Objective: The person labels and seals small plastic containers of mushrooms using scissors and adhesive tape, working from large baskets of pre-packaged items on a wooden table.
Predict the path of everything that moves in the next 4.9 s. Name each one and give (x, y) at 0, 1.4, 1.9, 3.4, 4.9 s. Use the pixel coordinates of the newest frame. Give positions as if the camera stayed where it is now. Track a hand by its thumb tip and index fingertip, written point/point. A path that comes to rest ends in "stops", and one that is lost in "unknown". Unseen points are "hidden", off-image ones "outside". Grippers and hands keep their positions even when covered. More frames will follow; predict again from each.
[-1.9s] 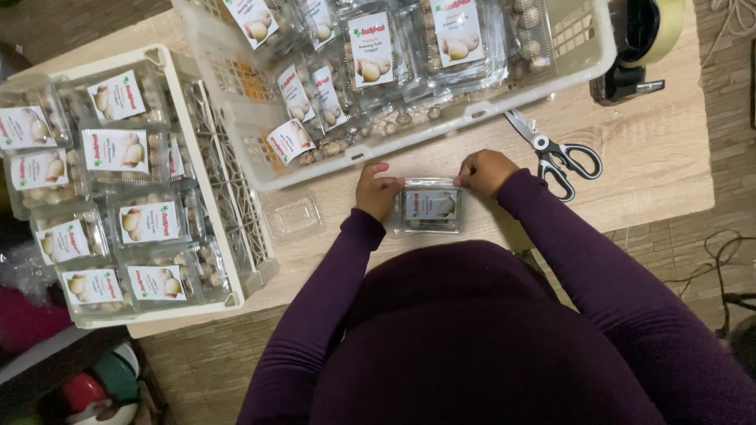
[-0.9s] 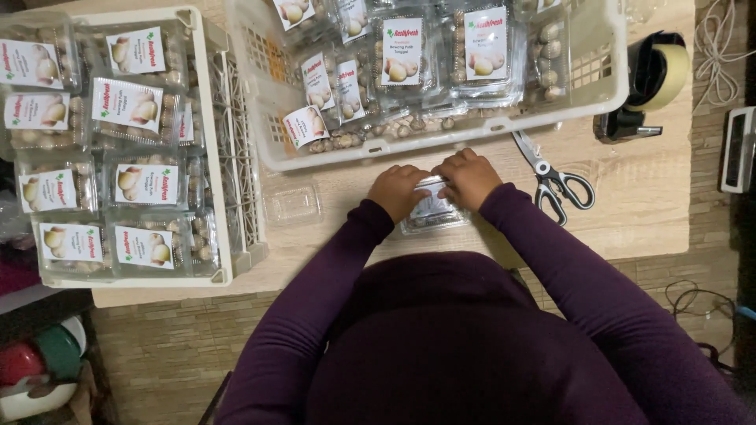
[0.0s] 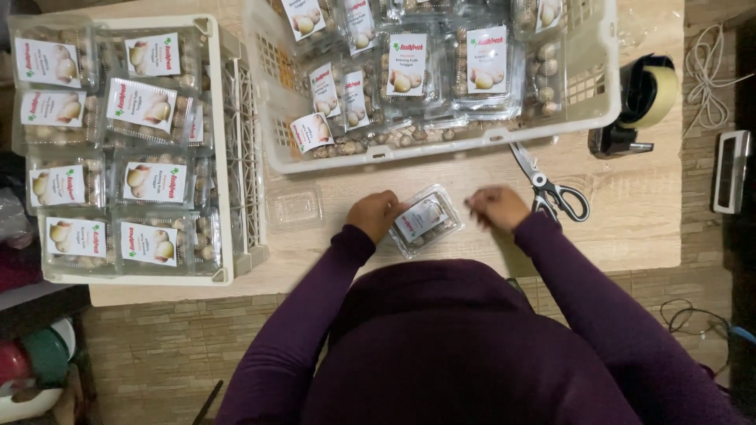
clear labeled plastic container: (424, 221) (415, 208) stops
left hand: (406, 206)/(395, 210) (424, 211)/(401, 204) (631, 177)/(615, 146) (649, 165)/(642, 160) (445, 208)/(427, 194)
right hand: (472, 204)/(469, 208) (639, 181)/(640, 166) (628, 136)/(621, 139) (630, 188)/(625, 190) (471, 209)/(470, 200)

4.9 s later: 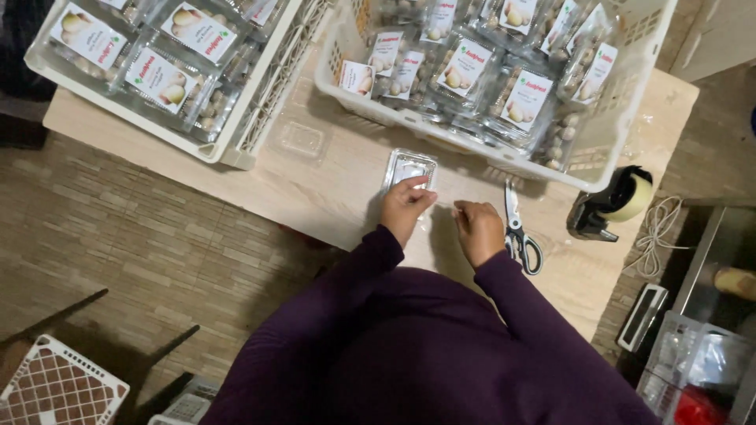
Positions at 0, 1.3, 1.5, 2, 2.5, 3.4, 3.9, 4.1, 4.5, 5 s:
clear labeled plastic container: (410, 175) (410, 175) (410, 175) (410, 175) (410, 175) (399, 194) (398, 198) (404, 208) (404, 211) (399, 224)
left hand: (436, 196)/(427, 178) (400, 154)/(403, 152) (397, 155)/(400, 154) (395, 156)/(401, 154) (391, 155)/(399, 154) (391, 159)/(393, 160) (397, 163)/(391, 151) (390, 174)/(389, 164) (415, 191)/(415, 186) (407, 207)/(409, 197)
right hand: (455, 212)/(457, 205) (432, 175)/(433, 177) (430, 176)/(435, 167) (430, 175)/(435, 169) (432, 177)/(433, 173) (433, 171)/(437, 175) (428, 182)/(433, 171) (434, 187)/(435, 174) (426, 190)/(424, 184) (423, 204)/(424, 203)

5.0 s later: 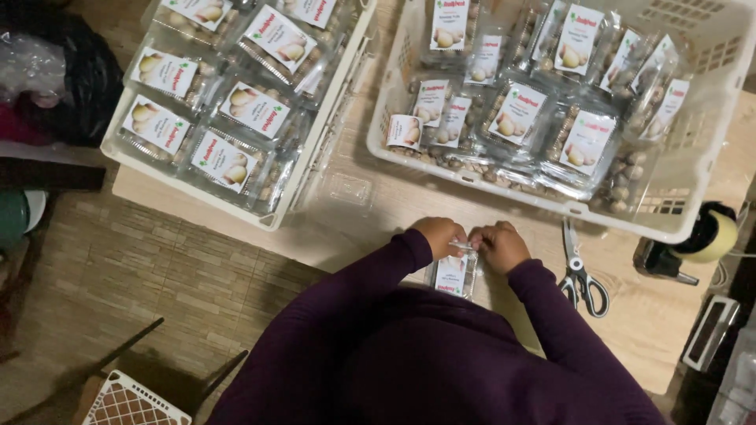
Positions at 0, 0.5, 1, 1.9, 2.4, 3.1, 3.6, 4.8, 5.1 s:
clear labeled plastic container: (454, 272) (451, 273) (433, 245) (167, 71) stops
left hand: (461, 254)/(462, 242) (436, 247)/(434, 246) (402, 212)/(405, 221) (187, 94)/(172, 81) (536, 233)/(553, 205) (531, 247)/(517, 240) (528, 254)/(515, 245) (512, 260)/(507, 262) (519, 243)/(538, 252)
right hand: (476, 246)/(476, 245) (470, 242)/(473, 245) (504, 259)/(501, 245) (513, 278)/(513, 270) (639, 270)/(592, 213) (619, 266)/(563, 222) (611, 264)/(556, 227) (578, 272)/(540, 235) (534, 278)/(541, 262)

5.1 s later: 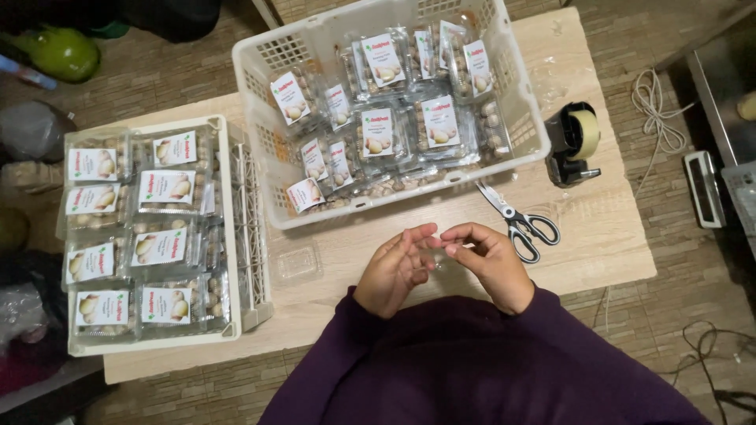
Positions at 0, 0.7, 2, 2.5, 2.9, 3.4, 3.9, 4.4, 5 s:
clear labeled plastic container: (472, 68) (472, 68) (472, 68) (476, 67) (490, 92) (513, 175) (531, 243) (478, 266) (482, 267)
left hand: (411, 232)/(435, 228) (490, 218)/(478, 198) (456, 104)/(450, 103) (456, 67)/(453, 71) (452, 100)/(450, 105) (477, 189)/(478, 194) (500, 232)/(500, 233) (444, 249)/(437, 242) (457, 241)/(457, 237)
right hand: (443, 251)/(442, 235) (591, 155)/(595, 152) (630, 137)/(626, 147) (621, 138)/(617, 147) (633, 141)/(632, 138) (674, 133)/(695, 121) (545, 190)/(522, 188) (464, 237)/(463, 240) (466, 236)/(462, 241)

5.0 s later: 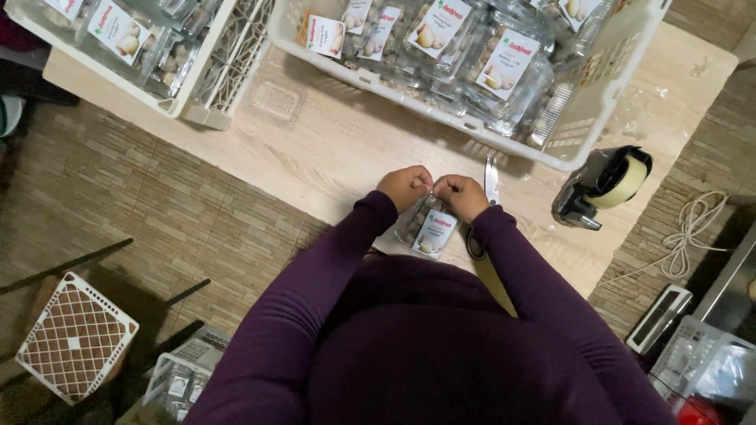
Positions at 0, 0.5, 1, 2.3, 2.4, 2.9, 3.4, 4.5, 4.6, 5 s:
clear labeled plastic container: (429, 227) (430, 228) (432, 226) (427, 211) (427, 211) (428, 205) (421, 210) (425, 192) (442, 193) (442, 193)
left hand: (426, 188)/(430, 186) (429, 191)/(430, 191) (418, 196)/(418, 195) (398, 185)/(398, 181) (384, 189)/(383, 185) (328, 195)/(327, 191) (376, 206)/(376, 199) (399, 214)/(405, 209) (411, 218)/(416, 210) (419, 189)/(412, 167)
right hand: (438, 191)/(432, 193) (435, 195)/(428, 196) (440, 192)/(432, 193) (441, 182)/(437, 184) (441, 184)/(438, 185) (445, 178)/(440, 179) (419, 174)/(419, 168) (413, 200)/(409, 176) (416, 210)/(414, 203) (516, 235)/(509, 235)

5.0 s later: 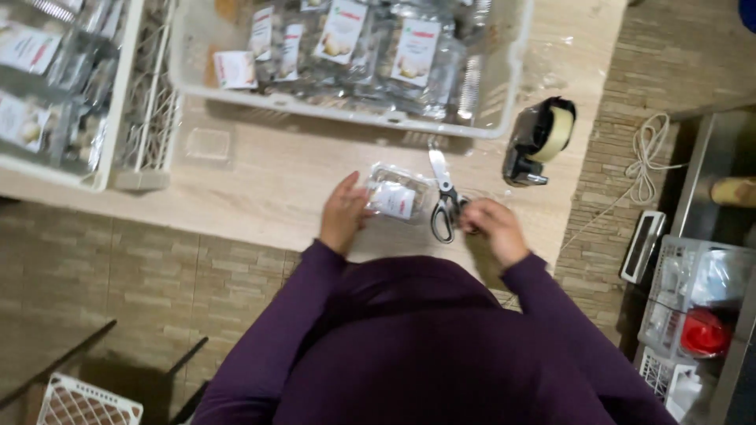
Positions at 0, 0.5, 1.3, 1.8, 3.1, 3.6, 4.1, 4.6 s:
clear labeled plastic container: (397, 195) (397, 197) (381, 199) (378, 200) (365, 171) stops
left hand: (366, 194)/(355, 174) (371, 167)/(372, 156) (351, 177)/(364, 169) (349, 183)/(355, 183) (372, 216)/(388, 189) (360, 238)/(370, 212) (362, 236)/(371, 214) (461, 216)/(468, 204)
right hand: (469, 211)/(463, 213) (602, 171)/(578, 176) (598, 179)/(596, 170) (576, 171)/(567, 168) (597, 89)/(598, 86) (558, 90)/(563, 82) (584, 90)/(589, 84) (565, 177)/(555, 177)

